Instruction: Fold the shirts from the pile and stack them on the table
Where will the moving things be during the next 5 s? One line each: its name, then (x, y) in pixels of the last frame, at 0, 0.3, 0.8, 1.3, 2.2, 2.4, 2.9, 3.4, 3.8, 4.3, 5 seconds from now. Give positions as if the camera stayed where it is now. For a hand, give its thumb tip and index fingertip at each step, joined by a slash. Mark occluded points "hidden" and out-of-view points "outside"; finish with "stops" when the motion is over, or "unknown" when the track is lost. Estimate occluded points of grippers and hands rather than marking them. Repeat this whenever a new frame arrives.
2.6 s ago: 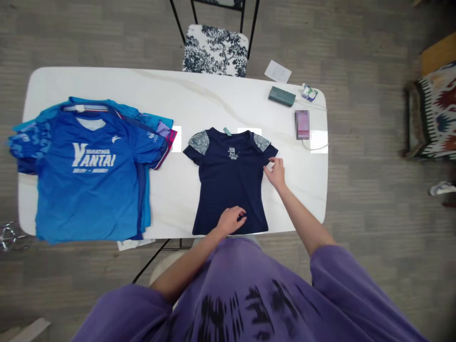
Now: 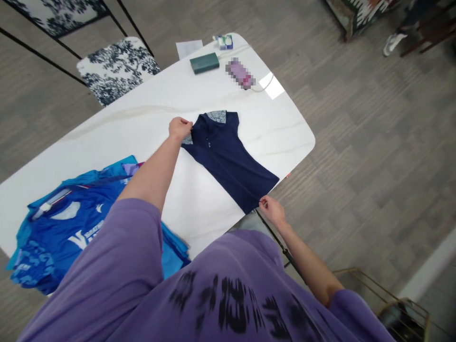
navy T-shirt with patterned shoulders: (229, 161) (231, 159) (231, 160) (233, 160) (221, 162) (223, 164) (224, 167) (226, 166) (228, 169) (233, 186) (210, 158)
left hand: (191, 126)/(189, 125) (210, 137)/(208, 135) (226, 126)/(226, 121) (250, 120)/(246, 120) (199, 146)/(199, 144) (213, 149)/(211, 144) (229, 162)/(227, 155) (252, 212)/(253, 208) (253, 217)/(255, 213) (257, 230)/(258, 228) (187, 157)/(187, 156)
right hand: (261, 204)/(260, 202) (259, 192)/(258, 191) (268, 183)/(266, 181) (284, 173)/(283, 172) (255, 204)/(253, 202) (253, 199)/(252, 198) (255, 195)/(253, 191) (272, 193)/(268, 195) (272, 198)/(268, 198) (277, 210)/(274, 210) (214, 134)/(212, 134)

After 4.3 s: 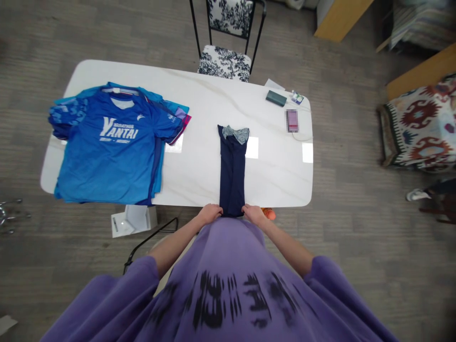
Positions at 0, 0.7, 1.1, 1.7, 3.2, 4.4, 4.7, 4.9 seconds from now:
navy T-shirt with patterned shoulders: (232, 171) (235, 147) (234, 147) (233, 146) (291, 166) (285, 166) stops
left hand: (221, 214)/(223, 214) (224, 129)/(224, 129) (228, 131)/(228, 128) (238, 154)/(236, 139) (307, 184)/(303, 174) (138, 184)/(136, 183) (132, 194)/(131, 193) (129, 195)/(129, 194)
right hand: (246, 212)/(244, 212) (250, 131)/(248, 131) (247, 131)/(246, 126) (238, 143)/(235, 130) (300, 167)/(298, 156) (185, 146)/(187, 148) (154, 120)/(159, 116) (158, 116)/(164, 113)

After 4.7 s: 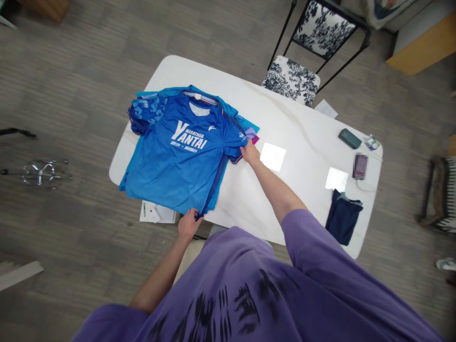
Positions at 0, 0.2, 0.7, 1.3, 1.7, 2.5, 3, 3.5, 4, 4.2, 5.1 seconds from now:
blue Yantai Marathon T-shirt: (181, 154) (182, 154) (183, 154) (184, 153) (191, 157) (273, 185) (287, 189) (286, 188) (286, 188) (284, 187) (287, 188)
left hand: (201, 217)/(198, 213) (199, 216)/(197, 214) (201, 219)/(201, 220) (202, 211)/(201, 208) (214, 220)/(214, 221) (310, 241)/(310, 242) (320, 222)/(318, 216) (301, 206)/(298, 187) (298, 207)/(295, 185) unknown
right hand: (241, 148)/(245, 142) (243, 142)/(248, 139) (251, 137)/(250, 136) (250, 139)/(250, 137) (256, 139)/(256, 138) (345, 172)/(343, 171) (354, 183)/(361, 181) (347, 182)/(348, 181) (348, 177)/(348, 170) (346, 179)/(348, 177) (345, 184)/(350, 176)

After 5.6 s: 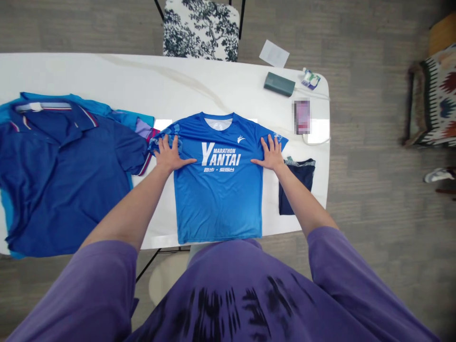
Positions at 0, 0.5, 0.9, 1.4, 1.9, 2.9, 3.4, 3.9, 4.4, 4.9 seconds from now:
blue Yantai Marathon T-shirt: (219, 177) (219, 178) (219, 178) (219, 178) (219, 178) (220, 181) (222, 182) (235, 176) (233, 178) (232, 182)
left hand: (196, 160)/(173, 139) (209, 209)/(202, 188) (209, 222)/(201, 200) (207, 239)/(199, 218) (193, 236)/(190, 219) (136, 152)/(135, 150) (159, 136)/(159, 134) (226, 145)/(224, 140) (230, 175)/(231, 170) (293, 164)/(295, 162)
right hand: (253, 160)/(263, 138) (256, 174)/(265, 159) (263, 167)/(271, 152) (246, 208)/(248, 186) (239, 236)/(239, 218) (166, 252)/(168, 248) (188, 260)/(188, 255) (231, 244)/(234, 240) (232, 243)/(234, 239) (274, 248)/(276, 245)

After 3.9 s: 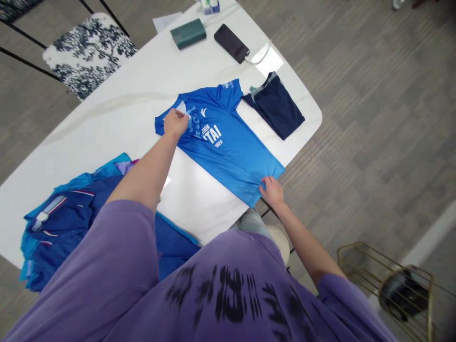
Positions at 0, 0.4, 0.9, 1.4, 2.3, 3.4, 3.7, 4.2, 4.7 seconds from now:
blue Yantai Marathon T-shirt: (224, 144) (225, 147) (226, 151) (223, 150) (216, 154) (219, 157) (218, 156) (221, 158) (218, 165)
left hand: (188, 117)/(184, 116) (212, 136)/(210, 133) (252, 82)/(254, 82) (252, 88)/(249, 88) (183, 137)/(180, 130) (260, 214)/(260, 206) (260, 216)/(260, 209) (259, 218)/(261, 217) (237, 231)/(239, 225)
right hand: (261, 187)/(262, 183) (261, 186)/(260, 182) (297, 163)/(296, 161) (294, 164)/(293, 163) (261, 201)/(260, 199) (283, 188)/(275, 187) (282, 191)/(275, 191) (277, 198)/(275, 197) (269, 195)/(266, 193)

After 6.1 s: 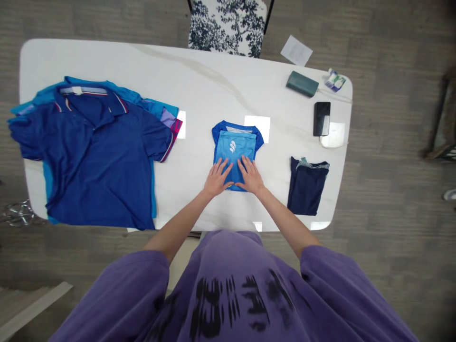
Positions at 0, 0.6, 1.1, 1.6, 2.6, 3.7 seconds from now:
blue Yantai Marathon T-shirt: (236, 157) (243, 190) (284, 203) (301, 200) (441, 264) (366, 203)
left hand: (232, 183)/(233, 164) (242, 209)/(242, 187) (264, 192)/(253, 177) (263, 179)/(257, 166) (304, 232)/(300, 228) (300, 208)/(305, 192)
right hand: (236, 183)/(239, 159) (246, 210)/(247, 182) (277, 201)/(283, 184) (289, 181)/(295, 172) (344, 233)/(343, 230) (322, 205)/(323, 190)

